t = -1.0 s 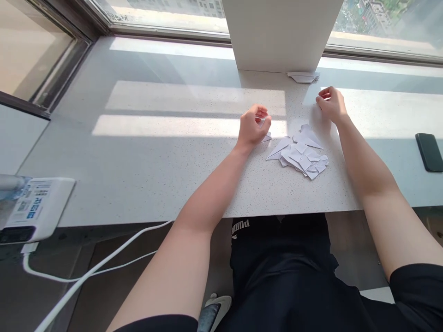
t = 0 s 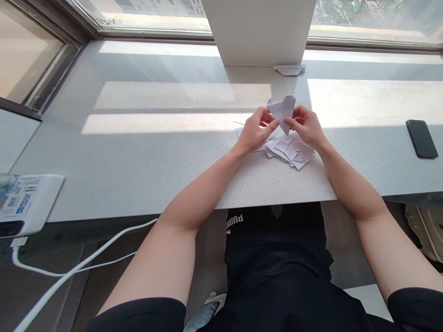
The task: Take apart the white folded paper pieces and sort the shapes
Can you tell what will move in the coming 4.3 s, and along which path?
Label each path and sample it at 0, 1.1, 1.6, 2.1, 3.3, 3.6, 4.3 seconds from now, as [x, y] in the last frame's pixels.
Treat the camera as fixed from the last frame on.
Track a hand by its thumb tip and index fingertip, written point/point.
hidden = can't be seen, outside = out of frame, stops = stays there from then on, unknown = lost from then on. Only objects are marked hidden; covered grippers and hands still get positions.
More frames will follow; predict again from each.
white paper heart bunch: [282, 112] [237, 86] [249, 91] [252, 91] [252, 91] [256, 92] [273, 100]
white paper heart: [265, 142] [265, 142] [265, 142] [266, 143] [265, 129] [287, 113] [286, 117]
left hand: [282, 120]/[274, 117] [244, 91]/[244, 97] [257, 97]/[254, 104] [258, 100]/[254, 106] [258, 101]/[253, 106] [262, 101]/[257, 108] [272, 111]/[269, 119]
right hand: [276, 116]/[281, 116] [286, 148]/[285, 142] [272, 145]/[262, 136] [272, 148]/[265, 138] [271, 129]/[265, 133] [283, 109]/[279, 103] [287, 115]/[281, 105]

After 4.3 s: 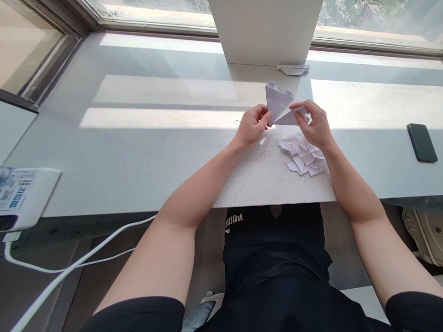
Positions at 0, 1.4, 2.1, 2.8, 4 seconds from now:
white paper heart bunch: [277, 100] [278, 101] [273, 96] [266, 90] [273, 96]
left hand: [275, 111]/[271, 119] [276, 114]/[271, 119] [271, 110]/[267, 115] [270, 103]/[264, 109] [277, 107]/[268, 114]
right hand: [289, 115]/[284, 105] [293, 122]/[296, 109] [289, 144]/[295, 137] [293, 129]/[292, 117] [291, 134]/[292, 130]

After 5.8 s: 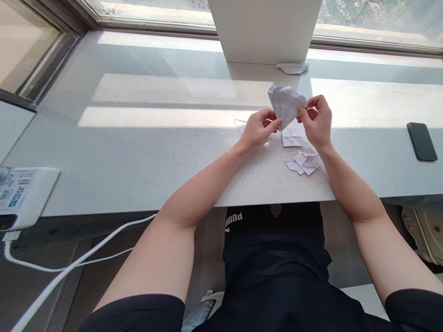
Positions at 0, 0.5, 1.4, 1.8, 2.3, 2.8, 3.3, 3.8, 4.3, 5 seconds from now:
white paper heart bunch: [282, 102] [285, 104] [286, 107] [286, 108] [284, 111] [283, 106] [286, 102] [327, 75] [324, 73] [323, 72]
left hand: [289, 117]/[279, 121] [288, 118]/[281, 122] [289, 131]/[281, 128] [291, 129]/[282, 125] [287, 113]/[278, 123] [284, 107]/[275, 121] [286, 114]/[276, 121] [286, 122]/[280, 128] [285, 123]/[281, 129] [281, 122]/[279, 128]
right hand: [293, 102]/[296, 101] [288, 109]/[292, 113] [287, 111]/[285, 117] [286, 114]/[285, 117] [284, 115]/[283, 116] [285, 116]/[284, 118] [286, 116]/[291, 116] [329, 86]/[332, 79] [329, 80]/[327, 77] [315, 110]/[313, 109]

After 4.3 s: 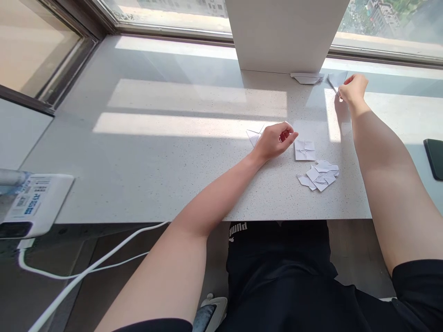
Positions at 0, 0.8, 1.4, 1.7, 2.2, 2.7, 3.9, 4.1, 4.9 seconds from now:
white folded paper square stack: [253, 136] [253, 136] [253, 136] [253, 136] [258, 133] [260, 129] [287, 126] stops
white folded paper square: [305, 150] [305, 150] [305, 150] [305, 150] [305, 149] [306, 147] [292, 129] hidden hidden
left hand: [298, 134]/[292, 139] [293, 132]/[291, 138] [261, 102]/[259, 106] [268, 121]/[263, 120] [255, 136]/[246, 127] [256, 131]/[251, 121] [284, 118]/[273, 118] [285, 121]/[274, 116] [285, 121]/[279, 123]
right hand: [342, 89]/[341, 86] [327, 120]/[324, 118] [306, 138]/[302, 138] [306, 139]/[302, 137] [302, 147]/[302, 140] [304, 144]/[308, 138] [291, 141]/[290, 135] [292, 134]/[295, 120] [314, 167]/[316, 156]

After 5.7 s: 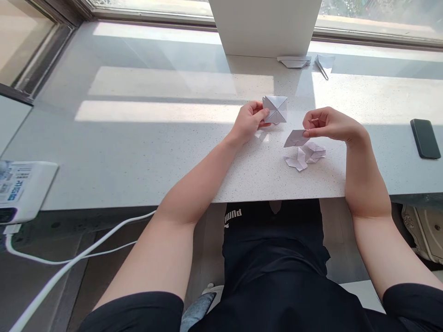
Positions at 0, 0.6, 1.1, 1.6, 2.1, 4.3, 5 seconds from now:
white folded paper square stack: [276, 109] [278, 116] [280, 112] [285, 117] [284, 119] [296, 83] [296, 83]
white folded paper square: [297, 138] [283, 111] [281, 108] hidden hidden hidden hidden
left hand: [275, 107]/[267, 110] [281, 101]/[274, 113] [278, 108]/[271, 114] [279, 116]/[275, 118] [273, 123]/[273, 120] [274, 115]/[272, 115] [274, 114]/[271, 114]
right hand: [296, 136]/[305, 132] [282, 123]/[284, 120] [283, 122]/[287, 112] [284, 118]/[288, 109] [284, 124]/[288, 121] [298, 85]/[301, 85] [311, 101]/[312, 99]

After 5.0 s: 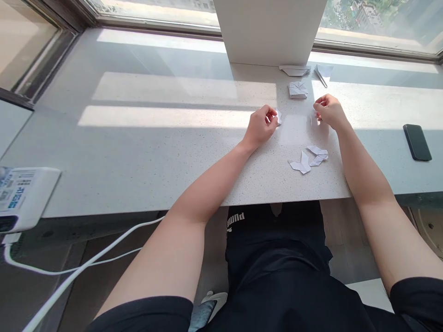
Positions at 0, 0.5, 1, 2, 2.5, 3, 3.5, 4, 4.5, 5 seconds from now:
white V-shaped folded paper: [318, 154] [316, 154] [310, 148] [294, 132] [285, 118] [284, 116] [285, 116] [293, 125] stops
white V-shaped folded paper: [301, 165] [301, 165] [301, 165] [301, 165] [300, 165] [290, 146] [292, 141] [295, 130] stops
left hand: [276, 118]/[274, 119] [275, 116]/[272, 119] [276, 112]/[270, 120] [287, 131]/[287, 129] [282, 114]/[272, 119] [283, 112]/[271, 119] [283, 112]/[272, 119] [288, 122]/[281, 128] [289, 121]/[281, 130] [293, 123]/[281, 128]
right hand: [310, 106]/[311, 104] [315, 155]/[320, 144] [307, 154]/[312, 144] [283, 133]/[285, 117] [305, 171]/[296, 156] [292, 157]/[290, 148] [289, 138]/[293, 141] [291, 120]/[293, 125] [290, 121]/[293, 125] [298, 112]/[292, 117]

